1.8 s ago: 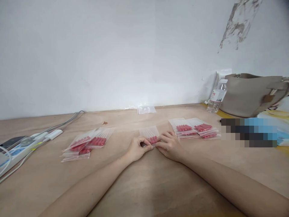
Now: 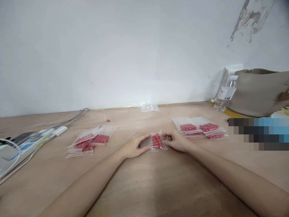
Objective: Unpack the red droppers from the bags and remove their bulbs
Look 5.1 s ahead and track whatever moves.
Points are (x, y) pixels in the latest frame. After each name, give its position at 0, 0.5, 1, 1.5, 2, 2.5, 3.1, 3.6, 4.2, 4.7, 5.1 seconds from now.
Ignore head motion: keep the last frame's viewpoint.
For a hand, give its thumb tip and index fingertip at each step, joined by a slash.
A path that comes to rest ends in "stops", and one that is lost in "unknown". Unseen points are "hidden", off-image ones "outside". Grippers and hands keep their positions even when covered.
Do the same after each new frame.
clear zip bag: (153, 142) (151, 141) (151, 141) (151, 141) (152, 141) (152, 140) (146, 135) (148, 136) (150, 138) (149, 140) (149, 141)
bunch of red-bulb droppers: hidden hidden hidden (159, 139) (163, 138) (166, 134) (168, 127) (171, 127) stops
bunch of red-bulb droppers: hidden hidden hidden hidden (158, 145) (156, 143) (151, 136) (151, 138) (155, 141) (157, 144) (157, 144)
left hand: (150, 147)/(153, 135) (149, 146)/(151, 135) (150, 146)/(152, 135) (149, 144)/(151, 136) (148, 144)/(151, 136) (146, 142)/(150, 135) (141, 140)/(143, 133) (143, 142)/(145, 134) (147, 145)/(151, 136) (147, 148)/(152, 138) (146, 148)/(151, 138)
right hand: (161, 141)/(158, 141) (159, 142)/(157, 138) (157, 144)/(157, 140) (158, 143)/(158, 139) (162, 146)/(160, 141) (165, 138)/(164, 134) (171, 132)/(166, 130) (172, 133)/(170, 132) (161, 142)/(160, 138) (159, 145)/(161, 143) (157, 148)/(160, 144)

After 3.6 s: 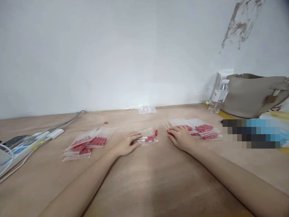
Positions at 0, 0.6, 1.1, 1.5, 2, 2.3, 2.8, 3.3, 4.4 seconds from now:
clear zip bag: (146, 137) (148, 140) (147, 142) (147, 143) (146, 142) (139, 140) (141, 142) (141, 142) (137, 141)
bunch of red-bulb droppers: (168, 128) (169, 128) (169, 128) (169, 128) (169, 128) (169, 128) (162, 131) (164, 130) (164, 130)
bunch of red-bulb droppers: (149, 139) (153, 142) (155, 146) (155, 146) (164, 130) (171, 121) (170, 124) (170, 126) (172, 130)
left hand: (141, 143)/(144, 135) (145, 147)/(149, 138) (145, 150)/(150, 139) (145, 150)/(149, 140) (140, 150)/(145, 140) (137, 137)/(138, 135) (154, 131)/(156, 126) (157, 127)/(160, 121) (141, 145)/(142, 137)
right hand: (169, 135)/(168, 133) (158, 143)/(158, 139) (157, 147)/(159, 144) (155, 149)/(158, 145) (166, 129)/(166, 127) (173, 123)/(171, 120) (163, 135)/(162, 130) (167, 129)/(165, 127) (153, 156)/(146, 148)

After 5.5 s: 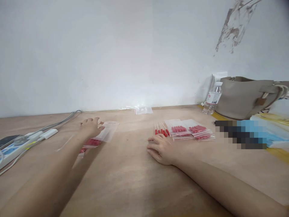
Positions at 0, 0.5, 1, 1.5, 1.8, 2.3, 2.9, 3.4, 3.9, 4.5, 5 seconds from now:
clear zip bag: hidden hidden (98, 119) (137, 136) (137, 135) (136, 135) (138, 135) (138, 142) (140, 150) (138, 146) (139, 146)
right hand: (150, 151)/(149, 150) (151, 150)/(150, 150) (151, 151)/(150, 150) (152, 146)/(151, 147) (150, 144)/(148, 143) (147, 144)/(146, 146) (147, 142)/(145, 144) (149, 150)/(149, 150) (150, 147)/(147, 143) (146, 153)/(143, 143) (147, 147)/(143, 144)

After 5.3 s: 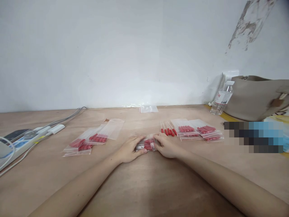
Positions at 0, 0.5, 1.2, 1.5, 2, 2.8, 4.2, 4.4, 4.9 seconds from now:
clear zip bag: (145, 143) (147, 144) (146, 143) (144, 141) (144, 136) (142, 139) (138, 142) stops
bunch of red-bulb droppers: hidden (153, 141) (156, 139) (165, 131) (167, 126) (162, 130) stops
bunch of red-bulb droppers: hidden hidden (149, 147) (145, 145) (145, 141) (145, 141) (142, 146) (143, 146) (145, 142)
left hand: (147, 151)/(147, 136) (147, 151)/(147, 136) (147, 151)/(147, 136) (143, 148)/(143, 135) (150, 132)/(151, 126) (164, 125)/(164, 124) (139, 148)/(143, 139) (139, 146)/(143, 138) (139, 150)/(143, 136)
right hand: (154, 144)/(152, 144) (155, 144)/(155, 144) (154, 141)/(153, 139) (168, 130)/(166, 131) (170, 127)/(164, 126) (170, 124)/(170, 123) (149, 145)/(148, 146) (146, 151)/(145, 147) (149, 143)/(146, 142)

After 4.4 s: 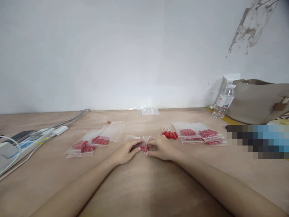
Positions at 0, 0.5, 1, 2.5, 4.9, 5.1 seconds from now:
clear zip bag: (139, 145) (141, 145) (141, 145) (140, 144) (114, 131) (114, 131)
clear zip bag: (83, 142) (83, 142) (83, 142) (83, 142) (79, 139) (101, 128)
bunch of red-bulb droppers: (144, 148) (146, 145) (151, 142) (173, 130) stops
left hand: (141, 148)/(144, 140) (141, 152)/(144, 139) (140, 151)/(145, 139) (131, 142)/(129, 136) (88, 127)/(82, 127) (102, 118)/(99, 120)
right hand: (148, 154)/(147, 150) (150, 145)/(148, 145) (152, 145)/(149, 145) (174, 130)/(174, 130) (172, 139)/(168, 138) (172, 139)/(168, 138)

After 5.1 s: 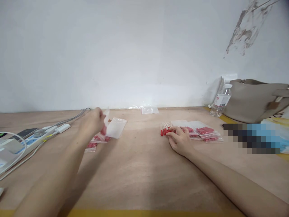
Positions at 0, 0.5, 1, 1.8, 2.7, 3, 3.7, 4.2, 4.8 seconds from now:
clear zip bag: (103, 125) (150, 142) (149, 139) (146, 136) (145, 136) (145, 136) (146, 146) stops
left hand: (104, 115)/(101, 118) (157, 133)/(156, 133) (146, 147)/(151, 143) (148, 144)/(148, 147) (149, 144)/(150, 146) (149, 142)/(150, 145) (145, 140)/(148, 137) (147, 152)/(149, 142) (147, 148)/(148, 143)
right hand: (171, 136)/(167, 135) (171, 137)/(167, 136) (162, 150)/(156, 145) (157, 144)/(155, 144) (155, 142)/(155, 145) (154, 143)/(153, 145) (156, 148)/(159, 152) (157, 150)/(159, 147) (152, 149)/(150, 146)

